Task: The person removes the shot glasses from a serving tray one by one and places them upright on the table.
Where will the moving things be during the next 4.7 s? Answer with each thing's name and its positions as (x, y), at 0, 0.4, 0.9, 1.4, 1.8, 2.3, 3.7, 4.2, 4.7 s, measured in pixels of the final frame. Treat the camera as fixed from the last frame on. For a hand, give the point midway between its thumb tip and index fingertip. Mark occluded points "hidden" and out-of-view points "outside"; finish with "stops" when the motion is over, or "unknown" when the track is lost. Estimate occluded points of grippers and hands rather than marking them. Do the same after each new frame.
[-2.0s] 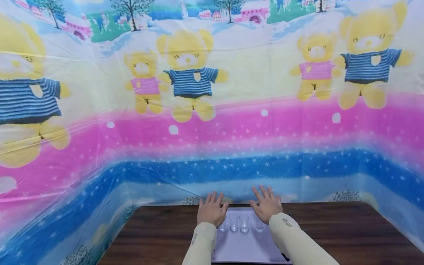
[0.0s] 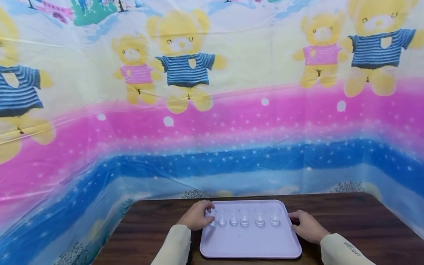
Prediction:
clear shot glass: (212, 218) (208, 212) (198, 203) (198, 203) (198, 204) hidden hidden hidden (198, 203)
clear shot glass: (223, 218) (223, 218) (223, 218) (223, 218) (223, 218) (223, 218) (216, 213) (200, 208) (193, 210)
left hand: (211, 210) (207, 202) (197, 195) (197, 196) (198, 194) (215, 199) (215, 204) (200, 201) (194, 202)

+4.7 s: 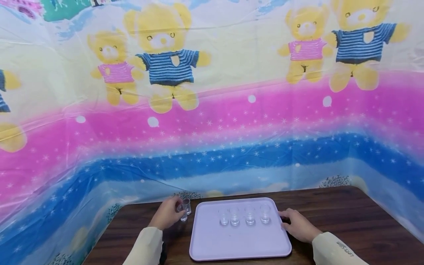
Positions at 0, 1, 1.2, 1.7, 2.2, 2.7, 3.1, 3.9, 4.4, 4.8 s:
clear shot glass: (224, 218) (224, 218) (224, 218) (224, 218) (224, 217) (220, 218) (208, 215) (182, 216) (182, 221) (182, 221)
left hand: (182, 204) (185, 202) (194, 200) (215, 205) (220, 208) (217, 208) (206, 205) (180, 208) (180, 212) (181, 213)

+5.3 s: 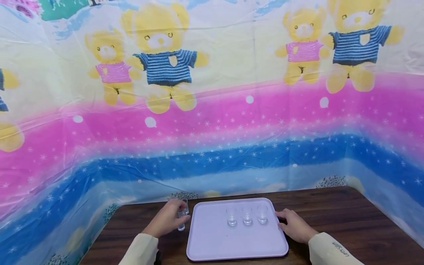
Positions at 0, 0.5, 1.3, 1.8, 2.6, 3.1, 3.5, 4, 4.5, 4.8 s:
clear shot glass: (232, 217) (232, 217) (232, 217) (232, 217) (223, 218) (208, 216) (194, 218) (181, 224) (178, 229) (177, 231)
left hand: (186, 209) (202, 208) (225, 207) (228, 208) (220, 208) (205, 207) (192, 209) (180, 215) (175, 220) (175, 221)

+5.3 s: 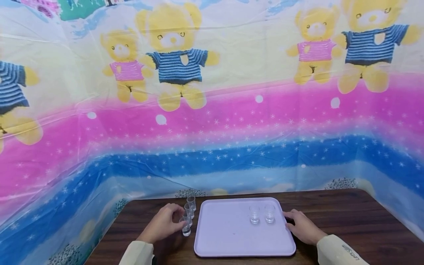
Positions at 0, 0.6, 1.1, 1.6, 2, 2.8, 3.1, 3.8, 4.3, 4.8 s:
clear shot glass: (254, 215) (254, 215) (254, 215) (254, 215) (254, 215) (254, 216) (245, 213) (221, 212) (204, 217) (186, 229)
left hand: (184, 213) (204, 210) (223, 209) (238, 208) (247, 206) (250, 207) (242, 205) (218, 203) (201, 209) (184, 221)

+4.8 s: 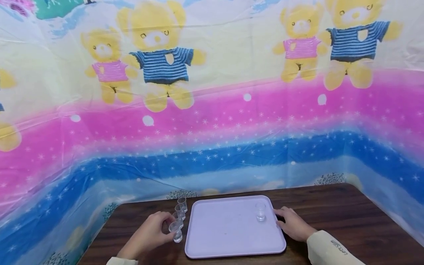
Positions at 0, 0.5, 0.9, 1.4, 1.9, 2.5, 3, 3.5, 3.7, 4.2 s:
clear shot glass: (176, 232) (171, 238) (172, 239) stops
clear shot glass: (260, 212) (260, 212) (260, 212) (260, 212) (260, 212) (260, 212) (260, 212) (259, 211) (260, 211) (250, 212)
left hand: (174, 223) (171, 231) (171, 230) (179, 220) (204, 214) (234, 211) (251, 205) (256, 203) (256, 204) (247, 205)

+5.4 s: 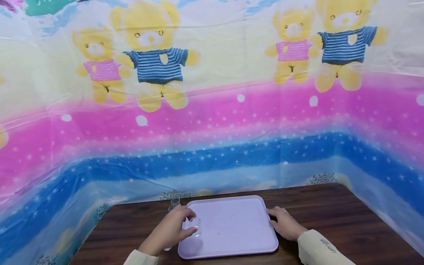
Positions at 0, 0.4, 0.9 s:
clear shot glass: (195, 226) (176, 242) (161, 253)
left hand: (194, 220) (175, 234) (162, 245)

